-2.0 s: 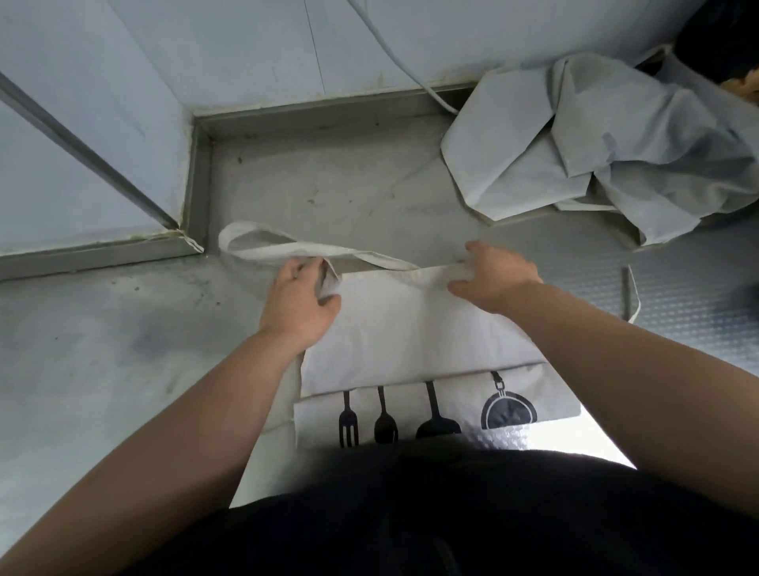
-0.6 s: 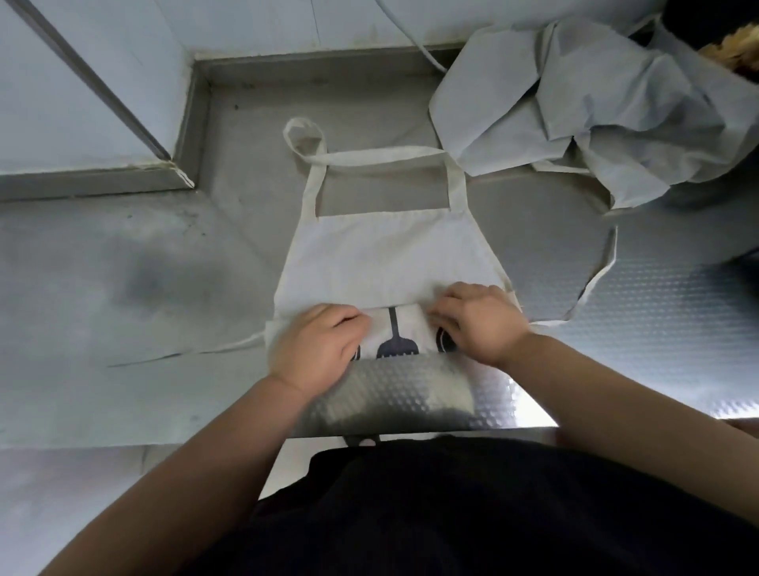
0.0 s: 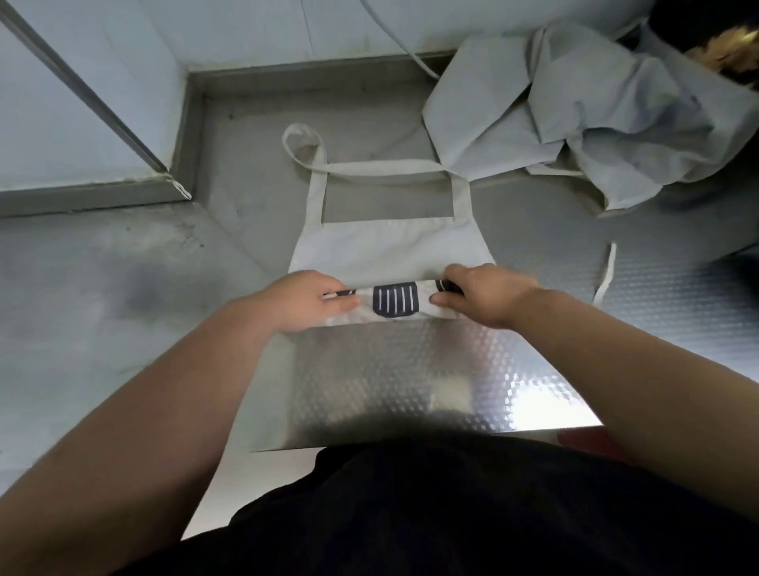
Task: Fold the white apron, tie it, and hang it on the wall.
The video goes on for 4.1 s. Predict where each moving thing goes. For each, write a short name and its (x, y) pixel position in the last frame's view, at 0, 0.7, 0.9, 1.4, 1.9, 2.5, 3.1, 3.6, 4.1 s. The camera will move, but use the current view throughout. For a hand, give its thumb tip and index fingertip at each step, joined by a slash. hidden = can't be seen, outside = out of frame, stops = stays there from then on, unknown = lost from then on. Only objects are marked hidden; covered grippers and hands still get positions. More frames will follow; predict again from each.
white apron with black utensil print: (395, 277) (393, 263) (393, 256) (395, 241) (400, 247) (400, 255) (385, 274) (393, 277) (436, 277)
left hand: (364, 301)/(339, 311) (353, 291)/(356, 264) (349, 253)/(340, 254) (356, 222)/(342, 214) (354, 221)/(336, 217) (372, 257)/(356, 264) (311, 268)/(251, 274) (342, 276)/(329, 247) (365, 283)/(368, 269)
right hand: (432, 292)/(453, 291) (423, 290)/(435, 259) (439, 263)/(451, 250) (434, 225)/(453, 220) (454, 241)/(459, 226) (429, 252)/(450, 257) (409, 279)/(424, 259) (406, 280)/(419, 263) (490, 260)/(544, 280)

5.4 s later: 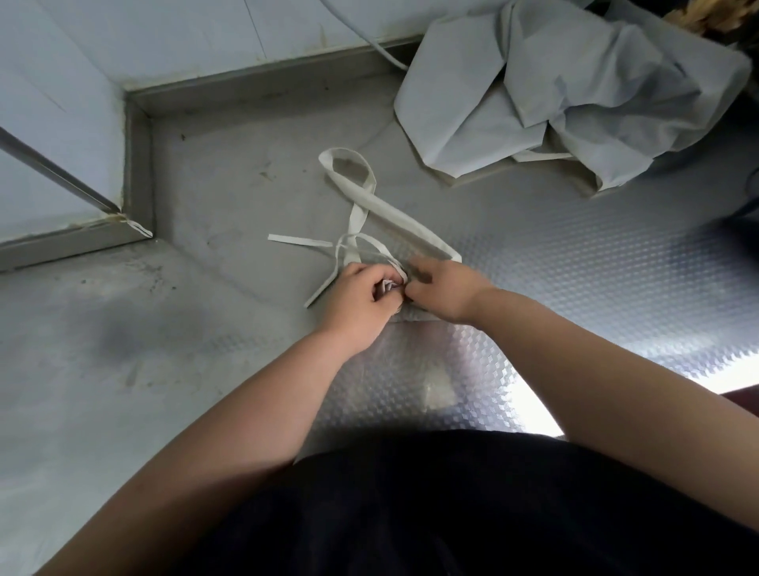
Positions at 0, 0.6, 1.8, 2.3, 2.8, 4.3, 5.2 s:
left hand: (399, 287)/(407, 282) (396, 269)/(400, 274) (399, 283)/(407, 277) (399, 285)/(408, 280) (388, 273)/(394, 272) (348, 296)/(311, 294) (344, 302)/(348, 279)
right hand: (407, 280)/(399, 267) (414, 266)/(420, 285) (403, 280)/(406, 286) (432, 269)/(437, 265) (428, 280)/(433, 285) (452, 282)/(466, 282) (431, 290)/(438, 296)

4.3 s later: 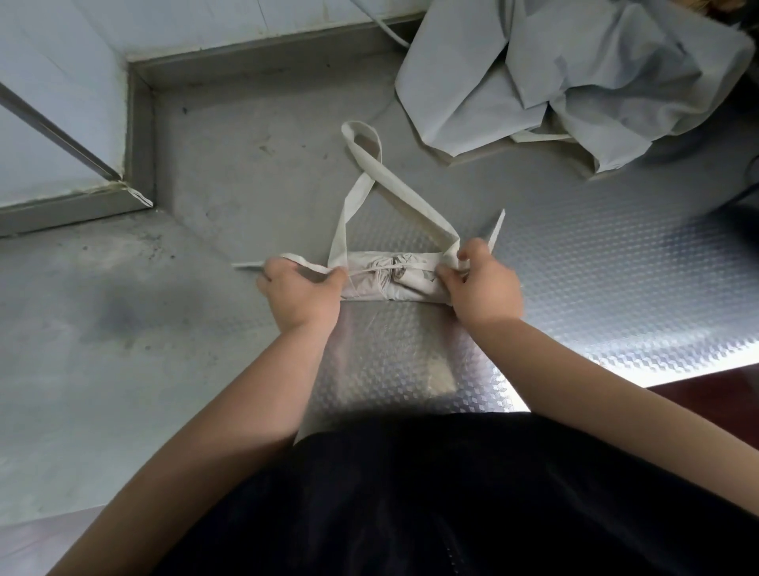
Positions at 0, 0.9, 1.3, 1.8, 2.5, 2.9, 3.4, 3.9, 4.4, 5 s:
white apron with black utensil print: (395, 277) (390, 259) (381, 230) (366, 203) (384, 236) (379, 241) (373, 240) (371, 245) (370, 258) (369, 258)
left hand: (343, 270)/(307, 266) (338, 275)/(344, 253) (369, 227)/(329, 219) (369, 211)/(356, 212) (365, 230)/(370, 248) (349, 229)/(346, 233) (350, 247)/(369, 236) (359, 221)/(370, 217) (359, 236)/(362, 231) (361, 230)/(362, 227)
right hand: (445, 258)/(459, 258) (423, 264)/(430, 271) (400, 224)/(413, 226) (377, 207)/(398, 231) (400, 236)/(414, 257) (394, 228)/(400, 227) (385, 245)/(379, 246) (371, 204)/(369, 225) (354, 235)/(366, 254) (370, 229)/(371, 242)

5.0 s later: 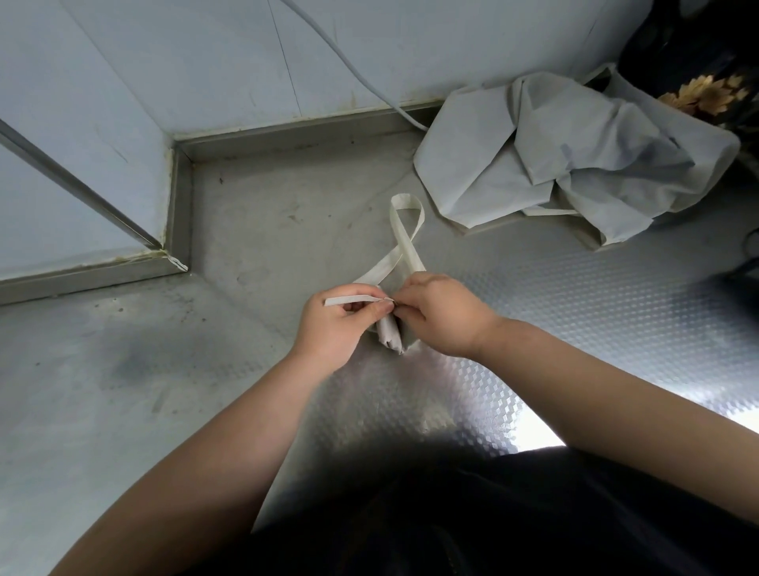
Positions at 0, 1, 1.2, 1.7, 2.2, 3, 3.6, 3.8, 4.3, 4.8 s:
white apron with black utensil print: (395, 330) (394, 319) (398, 307) (400, 308) (394, 331) (394, 336) (391, 346) (383, 343) (371, 347) (363, 368)
left hand: (388, 304)/(390, 304) (382, 297)/(381, 299) (361, 302)/(359, 314) (356, 286)/(366, 297) (388, 296)/(399, 306) (385, 311)/(386, 311) (372, 314)/(374, 310) (347, 319)/(357, 320) (333, 351)/(351, 348) (337, 339)/(340, 339)
right hand: (396, 302)/(395, 313) (410, 275)/(413, 290) (438, 271)/(437, 288) (436, 271)/(431, 286) (381, 298)/(379, 298) (401, 308)/(402, 328) (392, 319)/(399, 349) (395, 317)/(398, 320) (391, 313)/(389, 326) (385, 357)/(376, 347)

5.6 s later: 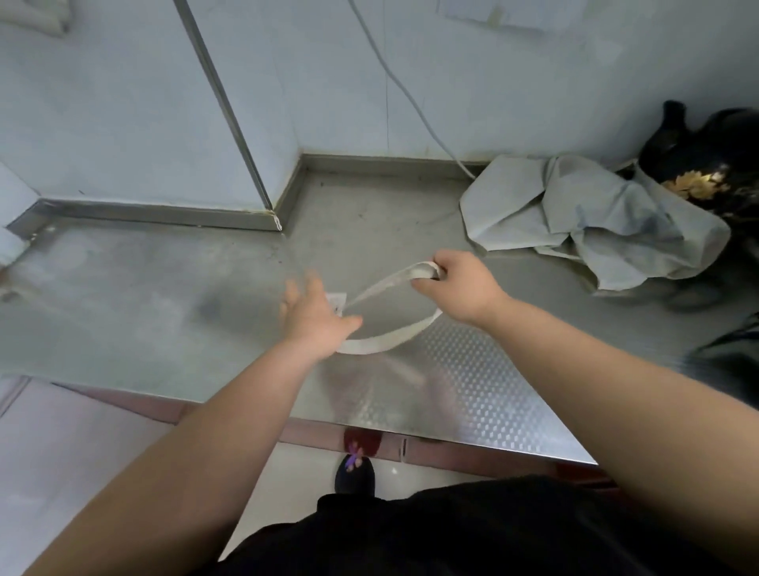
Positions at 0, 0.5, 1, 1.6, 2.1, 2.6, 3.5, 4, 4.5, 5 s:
white apron with black utensil print: (339, 309) (390, 312) (353, 264) (95, 69) outside outside outside outside outside outside
left hand: (361, 316)/(305, 267) (286, 212)/(295, 202) (217, 77)/(230, 97) outside outside unknown
right hand: (416, 277)/(437, 285) (467, 217)/(461, 226) (337, 56)/(358, 93) outside outside unknown

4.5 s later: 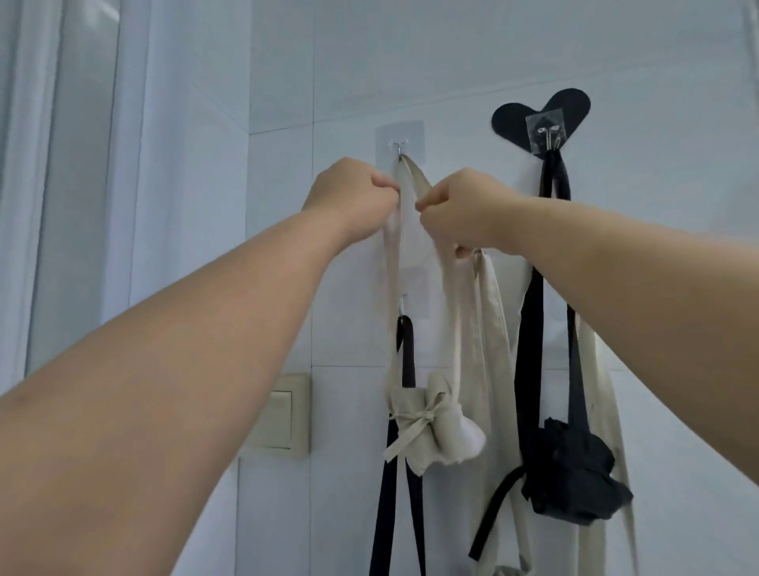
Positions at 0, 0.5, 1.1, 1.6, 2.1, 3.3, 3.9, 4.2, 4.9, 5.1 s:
white apron with black utensil print: (434, 423) (405, 440) hidden hidden hidden hidden hidden hidden hidden hidden
left hand: (385, 193)/(405, 186) (456, 225)/(468, 219) unknown
right hand: (430, 206)/(406, 205) (553, 262)/(532, 279) unknown

